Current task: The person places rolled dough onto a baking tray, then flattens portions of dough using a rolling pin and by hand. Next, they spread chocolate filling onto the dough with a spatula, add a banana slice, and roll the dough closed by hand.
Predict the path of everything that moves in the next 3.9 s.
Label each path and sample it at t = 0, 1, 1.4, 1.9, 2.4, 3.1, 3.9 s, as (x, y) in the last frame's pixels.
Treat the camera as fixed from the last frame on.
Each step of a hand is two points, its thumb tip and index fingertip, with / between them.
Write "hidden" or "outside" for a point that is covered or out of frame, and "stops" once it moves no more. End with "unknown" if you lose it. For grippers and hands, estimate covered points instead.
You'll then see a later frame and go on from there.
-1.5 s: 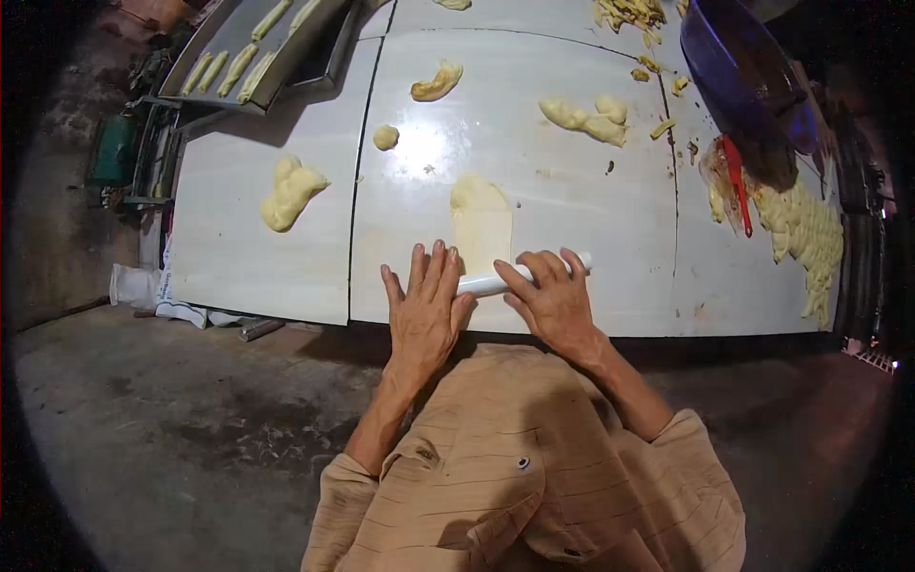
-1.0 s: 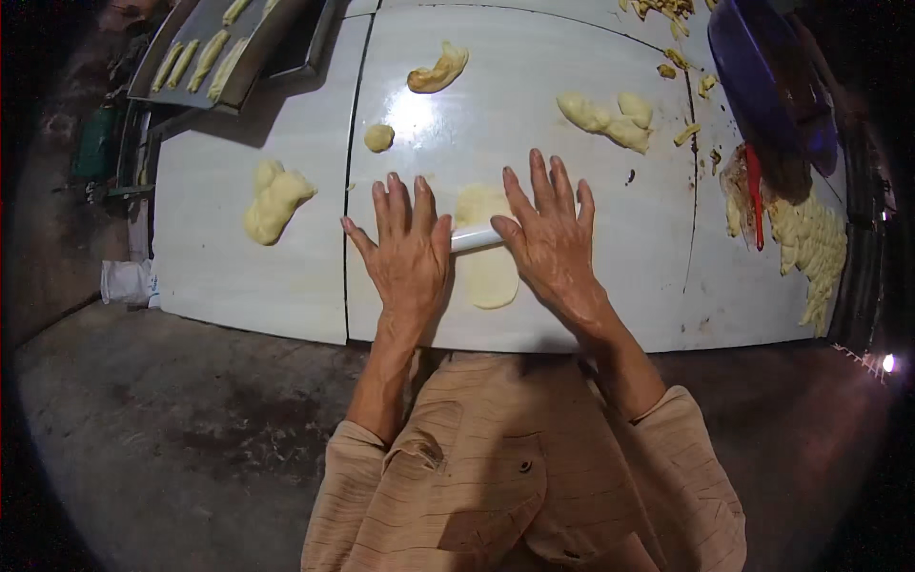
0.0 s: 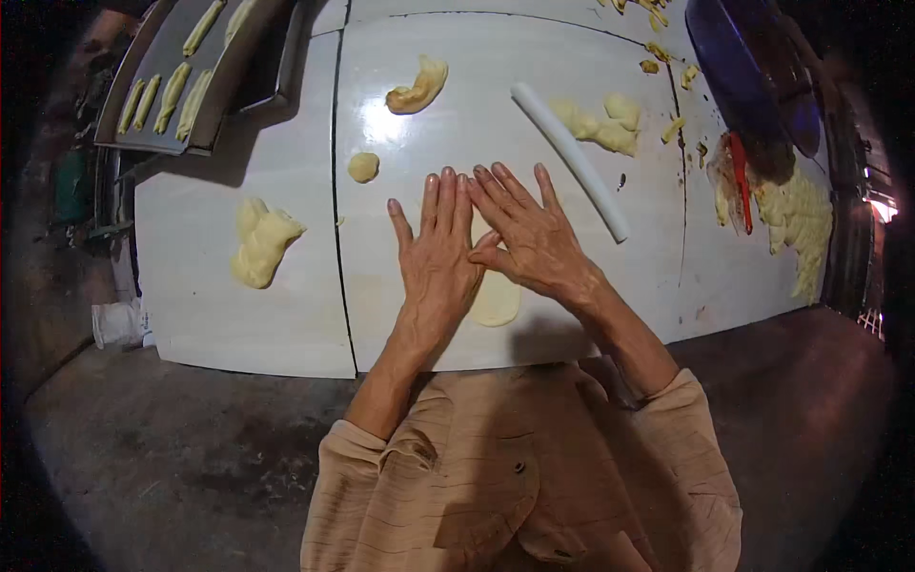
white rolling pin: (575, 157) (682, 178) (682, 195) stops
oval dough sheet: (490, 257) (466, 255) stops
small dough portion: (622, 110) (622, 110) (616, 115) (712, 208) (586, 245) (590, 247) (572, 252)
left hand: (490, 234)/(459, 179) (566, 188)/(552, 131) (587, 139)/(564, 100) (586, 121)/(565, 81) (566, 258)/(555, 221) (593, 301)/(575, 249) (580, 304)/(559, 256)
right hand: (477, 247)/(482, 178) (658, 175)/(673, 155) (611, 116)/(610, 103) (708, 221)/(701, 183) (585, 254)/(584, 227) (599, 280)/(609, 232) (712, 162)/(720, 135)

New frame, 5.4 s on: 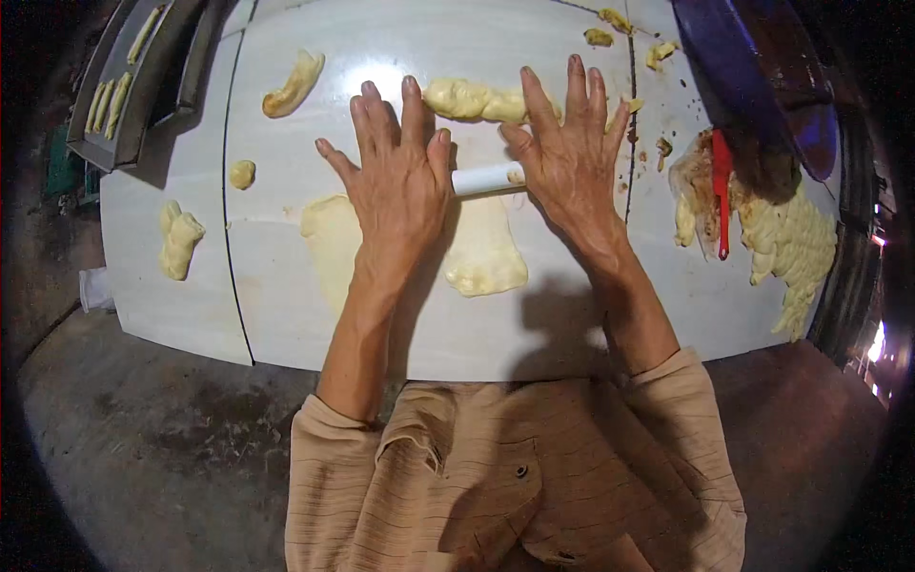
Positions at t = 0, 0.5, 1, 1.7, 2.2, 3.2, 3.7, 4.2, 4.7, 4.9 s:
white rolling pin: (486, 179) (487, 269) (522, 310) (484, 194) (541, 166) (584, 171) stops
oval dough sheet: (333, 253) (333, 253) (333, 253) (333, 253) (333, 253) (333, 253) (333, 253) (348, 274) (351, 263) (348, 273)
left hand: (443, 140)/(407, 91) (478, 217)/(452, 150) (488, 310)/(470, 258) (437, 120)/(402, 74) (398, 169)/(380, 124) (485, 242)/(461, 174) (499, 340)/(478, 274) (375, 241)/(325, 193) (371, 249)/(313, 202) (361, 264)/(313, 215)
right hand: (511, 138)/(533, 83) (515, 241)/(509, 197) (529, 311)/(525, 284) (524, 130)/(542, 81) (554, 204)/(557, 164) (465, 252)/(482, 170) (490, 333)/(504, 263) (361, 279)/(355, 205) (419, 240)/(421, 192) (664, 192)/(682, 176)

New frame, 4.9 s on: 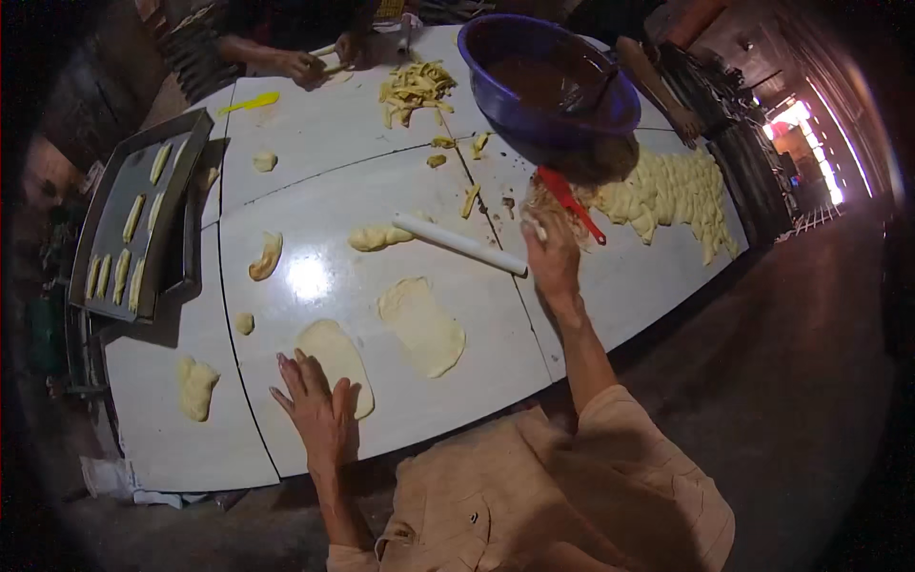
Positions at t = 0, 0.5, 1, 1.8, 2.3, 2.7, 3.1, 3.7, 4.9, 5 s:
red spatula: (570, 202) (566, 203) (599, 172) (545, 134) (553, 122) (551, 123) (477, 278) (464, 323) (475, 317) (474, 304)
left hand: (348, 379)/(302, 353) (381, 409)/(334, 398) (393, 410)/(345, 407) (390, 416)/(350, 416) unknown
right hand: (525, 229)/(532, 211) (579, 218)/(583, 207) (615, 181)/(616, 168) (554, 129)/(548, 124) (567, 119)/(565, 124) (567, 118)/(565, 126) (501, 261)/(492, 257) (493, 314)/(489, 305) (498, 310)/(496, 299) (502, 296)/(500, 287)

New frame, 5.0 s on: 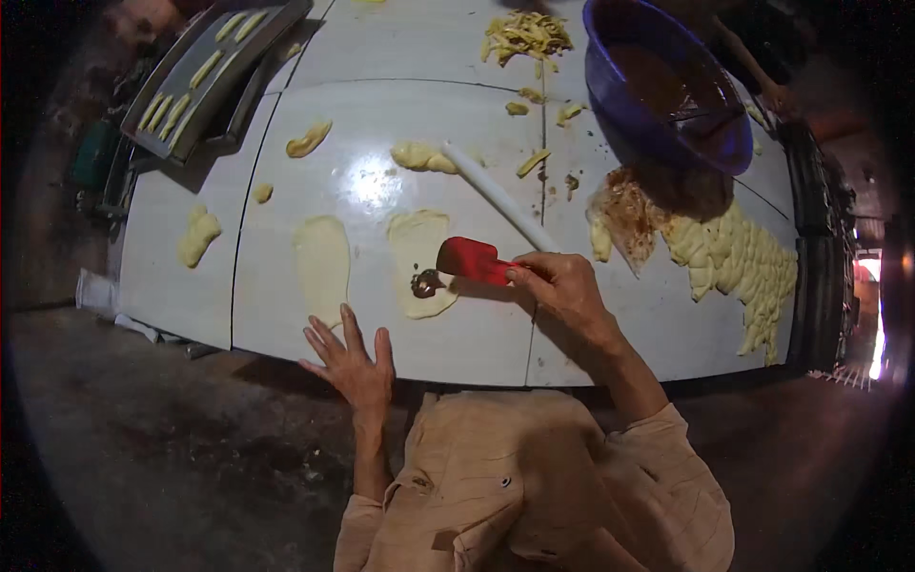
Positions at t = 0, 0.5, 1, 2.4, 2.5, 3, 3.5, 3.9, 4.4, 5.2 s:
red spatula: (483, 265) (659, 119) (637, 127) (390, 282) (390, 280) (380, 267) (605, 152) (686, 165) (632, 206) (640, 221)
left hand: (380, 328)/(343, 303) (362, 337)/(329, 316) (359, 335)/(326, 316) (381, 335)/(346, 283) (383, 327)/(346, 274) (372, 342)/(339, 294) (358, 347)/(335, 312) (350, 343)/(340, 317) (347, 356)/(340, 330) (340, 370)/(327, 338)
right hand: (514, 270)/(519, 260) (680, 124)/(685, 126) (660, 132)/(658, 131) (388, 292)/(391, 282) (385, 293)/(390, 281) (379, 281)/(389, 265) (610, 182)/(613, 176) (707, 186)/(711, 177) (624, 192)/(640, 185) (554, 95)/(558, 98)

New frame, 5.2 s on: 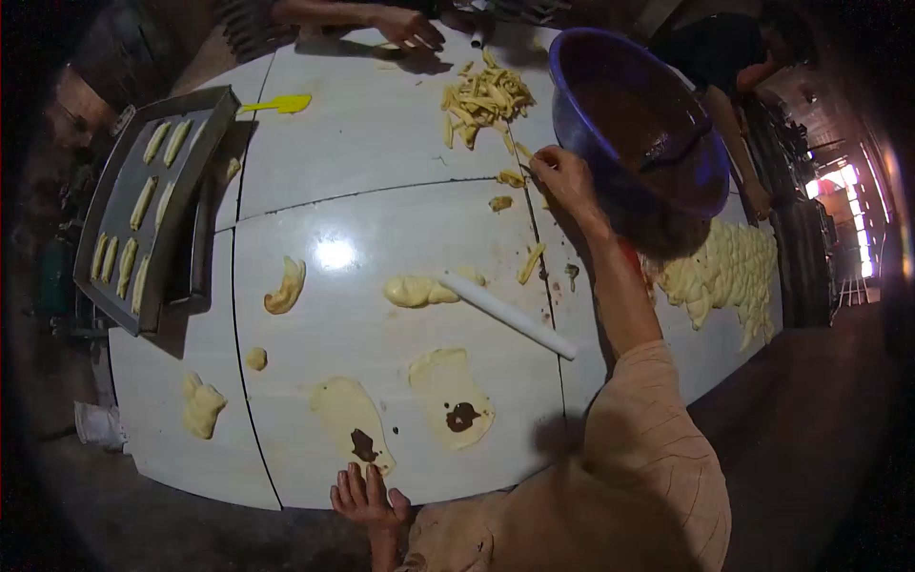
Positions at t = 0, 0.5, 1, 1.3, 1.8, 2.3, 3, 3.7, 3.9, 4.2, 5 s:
small dough portion: (452, 398) (452, 398) (452, 398) (446, 400) (445, 394) (443, 388) (436, 380) (434, 374) (434, 366) (428, 359) (463, 397)
banana slice: (523, 154) (469, 409) (464, 409) (467, 403) hidden hidden hidden hidden hidden hidden hidden
left hand: (387, 487)/(366, 462) (390, 473)/(363, 454) (448, 444)/(442, 430) (453, 430)/(447, 424) (425, 409)/(425, 394) (434, 398)/(423, 391) (417, 395)/(417, 381) (414, 379)/(414, 368) (416, 374)/(414, 361) (413, 365)/(407, 346) (437, 398)/(438, 380)
right hand: (530, 159)/(533, 159) (487, 402)/(484, 390) (492, 419)/(489, 409) (493, 414)/(490, 405) (492, 384)/(482, 372) (476, 387)/(480, 378) (472, 357)/(474, 354) (467, 367)/(457, 352) (460, 355)/(452, 338) (455, 341)/(447, 326) (492, 387)/(482, 373)

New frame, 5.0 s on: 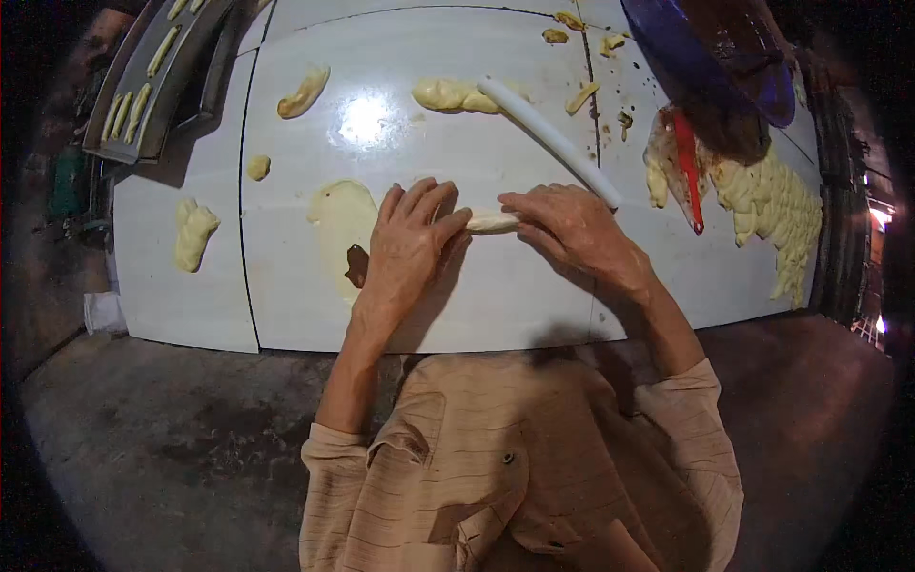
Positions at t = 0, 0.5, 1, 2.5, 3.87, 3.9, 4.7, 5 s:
banana slice: (582, 97) (582, 97) (571, 104) (590, 113) (384, 265) (384, 266) (372, 264) hidden
left hand: (458, 230)/(462, 208) (467, 233)/(476, 199) (437, 256)/(429, 212) (306, 300)/(298, 282) (379, 300)/(373, 287) (379, 300)/(372, 288) (365, 291)/(358, 280) (332, 256)/(328, 248)
right hand: (523, 227)/(514, 207) (526, 221)/(521, 197) (589, 106)/(584, 100) (602, 114)/(613, 109) (410, 294)/(404, 278) (409, 292)/(406, 279) (406, 283)/(399, 269) (421, 249)/(421, 238)

